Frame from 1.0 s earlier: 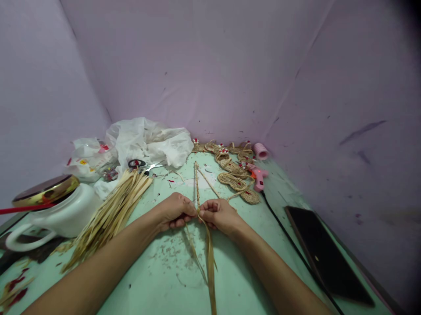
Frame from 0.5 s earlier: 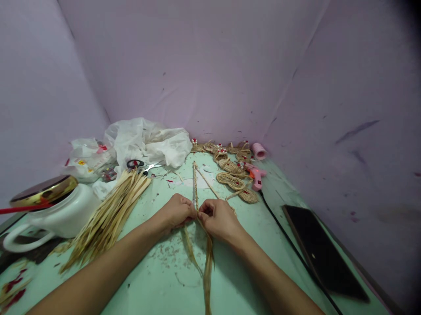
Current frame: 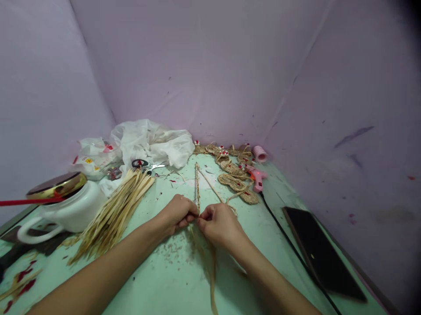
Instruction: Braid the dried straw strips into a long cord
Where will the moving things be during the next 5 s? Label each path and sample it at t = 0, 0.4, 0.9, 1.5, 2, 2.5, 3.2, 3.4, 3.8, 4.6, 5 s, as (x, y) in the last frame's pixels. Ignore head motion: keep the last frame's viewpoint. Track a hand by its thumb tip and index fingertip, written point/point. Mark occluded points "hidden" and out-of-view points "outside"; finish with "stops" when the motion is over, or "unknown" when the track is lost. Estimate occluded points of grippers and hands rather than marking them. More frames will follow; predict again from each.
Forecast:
braided straw cord: (198, 199) (196, 202) (195, 197) (195, 199) (196, 204) (195, 205) (190, 204) (189, 204) (192, 206) stops
left hand: (197, 213)/(193, 216) (198, 215)/(193, 217) (198, 215)/(193, 217) (190, 217)/(189, 222) (202, 238)/(205, 237) (196, 219)/(195, 224) (189, 222)/(185, 225) (188, 221)/(183, 225) (185, 224)/(185, 229) (191, 215)/(192, 220) (192, 224)/(188, 227)
right hand: (203, 221)/(200, 224) (197, 225)/(195, 230) (198, 210)/(199, 209) (196, 214)/(197, 219) (196, 213)/(199, 217) (196, 217)/(196, 219) (193, 219)/(195, 227) (195, 210)/(194, 217) (192, 217)/(194, 223) (191, 219)/(195, 223) (198, 221)/(195, 223)

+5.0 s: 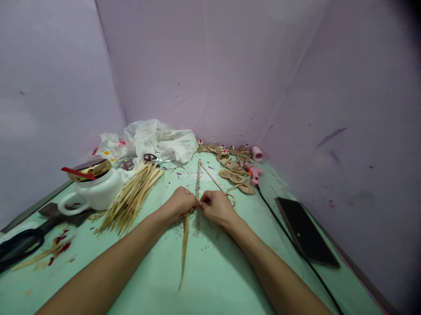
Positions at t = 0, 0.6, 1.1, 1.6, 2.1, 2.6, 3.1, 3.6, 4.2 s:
left hand: (198, 206)/(195, 207) (198, 205)/(193, 206) (193, 207)/(191, 210) (200, 210)/(198, 215) (196, 208)/(195, 211) (197, 208)/(193, 209) (194, 209)/(192, 211) (184, 208)/(177, 213) (154, 181)/(154, 181)
right hand: (203, 205)/(200, 207) (201, 201)/(201, 206) (196, 203)/(203, 205) (198, 204)/(201, 205) (198, 208)/(198, 208) (198, 215)/(197, 218) (197, 206)/(198, 209) (195, 204)/(196, 206) (195, 203)/(196, 206)

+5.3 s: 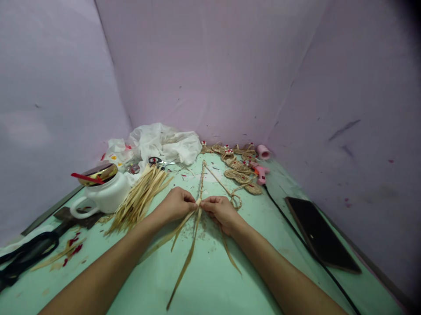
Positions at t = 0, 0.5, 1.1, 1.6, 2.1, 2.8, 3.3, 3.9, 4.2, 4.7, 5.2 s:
single dried straw strip: (168, 237) (170, 241) (199, 246) (213, 250) (220, 255) (225, 252) (220, 256) (221, 248) (213, 235) (217, 243) (220, 247)
left hand: (195, 206)/(194, 210) (197, 208)/(192, 212) (198, 210)/(196, 215) (198, 210)/(197, 208) (198, 211)/(200, 214) (198, 211)/(201, 214) (201, 210)/(196, 211) (202, 209)/(194, 210) (201, 209)/(192, 212) stops
right hand: (200, 204)/(203, 207) (200, 205)/(202, 207) (200, 206)/(199, 209) (200, 206)/(201, 210) (199, 207)/(201, 213) (201, 208)/(203, 213) (205, 208)/(208, 213) (209, 205)/(212, 215) (219, 241)/(224, 247) (227, 256)/(229, 266) (227, 262)/(232, 268)

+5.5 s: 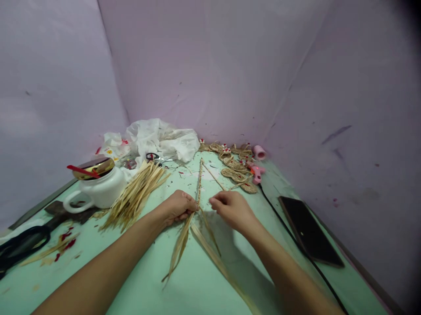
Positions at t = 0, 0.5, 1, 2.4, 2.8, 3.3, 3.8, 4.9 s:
single dried straw strip: (220, 265) (220, 265) (220, 265) (224, 248) (226, 245) (225, 247) hidden (222, 263)
right hand: (213, 201)/(212, 208) (195, 205)/(200, 213) (205, 207)/(209, 207) (204, 208)/(202, 209) (210, 200)/(206, 202) (204, 204)/(206, 212) (202, 212)/(199, 216) (201, 205)/(200, 210)

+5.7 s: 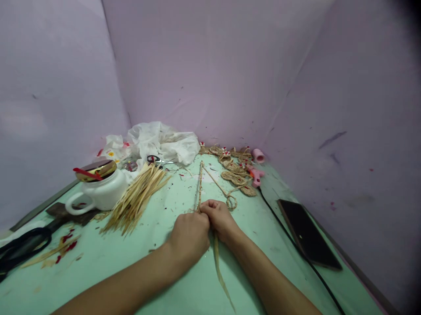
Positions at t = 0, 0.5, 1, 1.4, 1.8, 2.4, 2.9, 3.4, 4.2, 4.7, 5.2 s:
single dried straw strip: (218, 270) (223, 266) (231, 258) (231, 259) (234, 258) hidden hidden hidden hidden hidden hidden
right hand: (200, 209)/(202, 211) (201, 208)/(204, 211) (203, 206)/(207, 212) (202, 208)/(205, 210) (204, 208)/(209, 211) (210, 210)/(209, 215) (201, 217)/(200, 223) (200, 208)/(203, 214) (199, 206)/(202, 213) (204, 214)/(202, 218) (200, 215)/(202, 222)

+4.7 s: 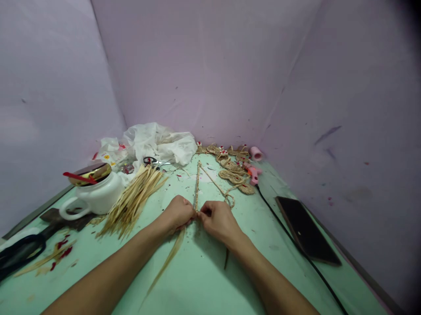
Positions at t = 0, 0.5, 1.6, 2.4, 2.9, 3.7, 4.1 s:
right hand: (201, 214)/(199, 218) (198, 216)/(199, 223) (197, 215)/(200, 215) (201, 217)/(199, 219) (198, 227)/(197, 232) (197, 215)/(202, 220) (196, 215)/(200, 221)

